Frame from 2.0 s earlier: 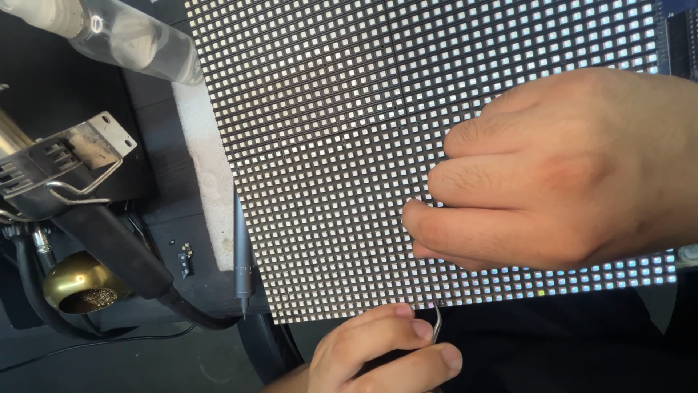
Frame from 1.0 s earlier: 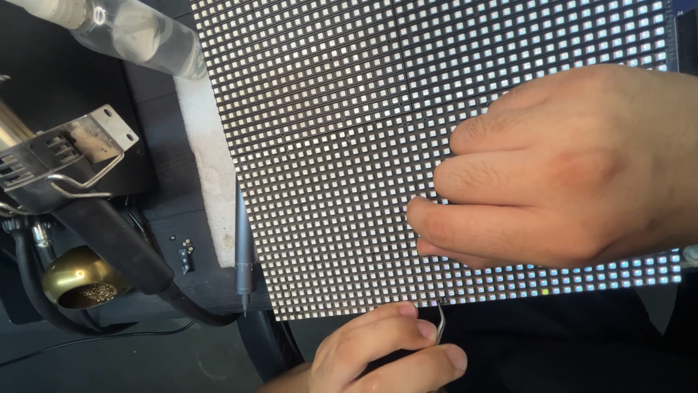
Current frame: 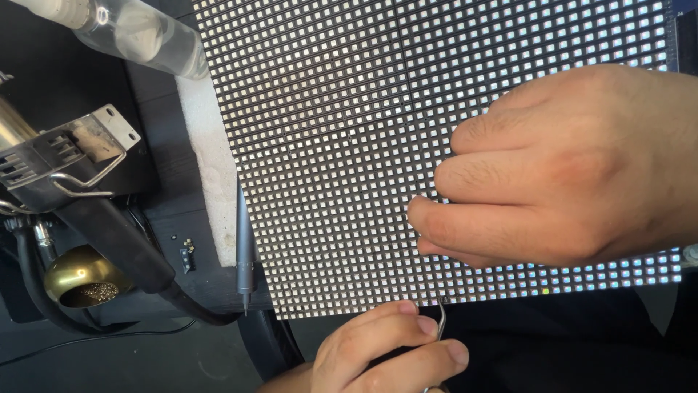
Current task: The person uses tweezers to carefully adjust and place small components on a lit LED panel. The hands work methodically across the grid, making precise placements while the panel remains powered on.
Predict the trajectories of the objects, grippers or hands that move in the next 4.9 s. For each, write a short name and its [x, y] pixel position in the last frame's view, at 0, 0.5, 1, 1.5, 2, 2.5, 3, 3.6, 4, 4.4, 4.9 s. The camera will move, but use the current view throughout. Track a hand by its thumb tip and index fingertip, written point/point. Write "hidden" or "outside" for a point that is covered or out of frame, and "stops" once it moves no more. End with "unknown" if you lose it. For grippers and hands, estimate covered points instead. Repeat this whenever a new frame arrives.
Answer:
left hand: [435, 361]/[456, 348] [432, 376]/[456, 352] [441, 384]/[463, 352] [456, 381]/[467, 353] [451, 381]/[470, 346] [453, 386]/[468, 353] [450, 387]/[466, 354] [442, 387]/[458, 354] [451, 383]/[467, 351] [453, 378]/[469, 351] [449, 385]/[465, 352]

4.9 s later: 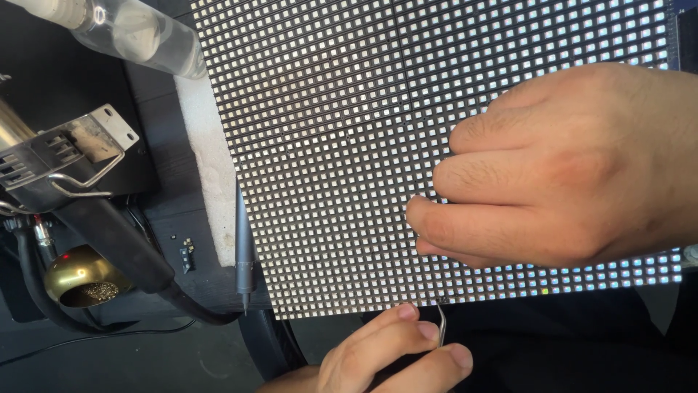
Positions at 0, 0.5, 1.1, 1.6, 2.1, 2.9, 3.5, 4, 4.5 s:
curved metal tweezers: [442, 340] [440, 339] [422, 340] [427, 333] [432, 332] [434, 334] [425, 342] [433, 341] [440, 341]
left hand: [447, 384]/[463, 351] [442, 386]/[459, 354] [425, 361]/[407, 360] [411, 371]/[419, 353] [424, 374]/[423, 362] [431, 366]/[429, 350] [428, 362]/[421, 363] unknown
right hand: [422, 231]/[443, 209] [422, 234]/[444, 207] [419, 231]/[446, 209] [421, 228]/[459, 209] [419, 233]/[446, 211] [414, 235]/[452, 211] [419, 233]/[446, 207] stops

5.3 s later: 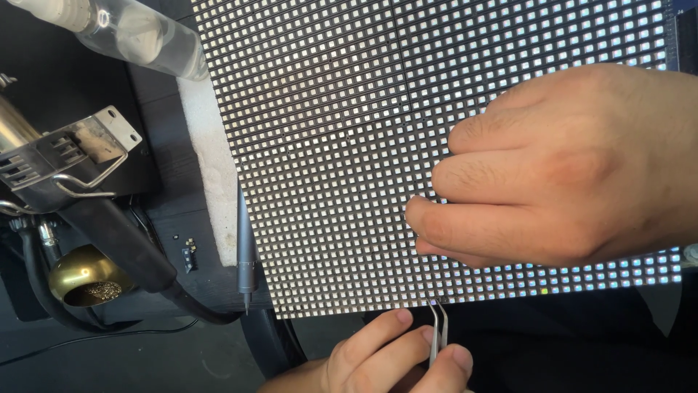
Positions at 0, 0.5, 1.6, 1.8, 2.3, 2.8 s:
left hand: [449, 357]/[462, 355] [448, 355]/[461, 357] [445, 351]/[455, 352] [446, 351]/[452, 352] [460, 381]/[460, 354] [448, 373]/[456, 363]

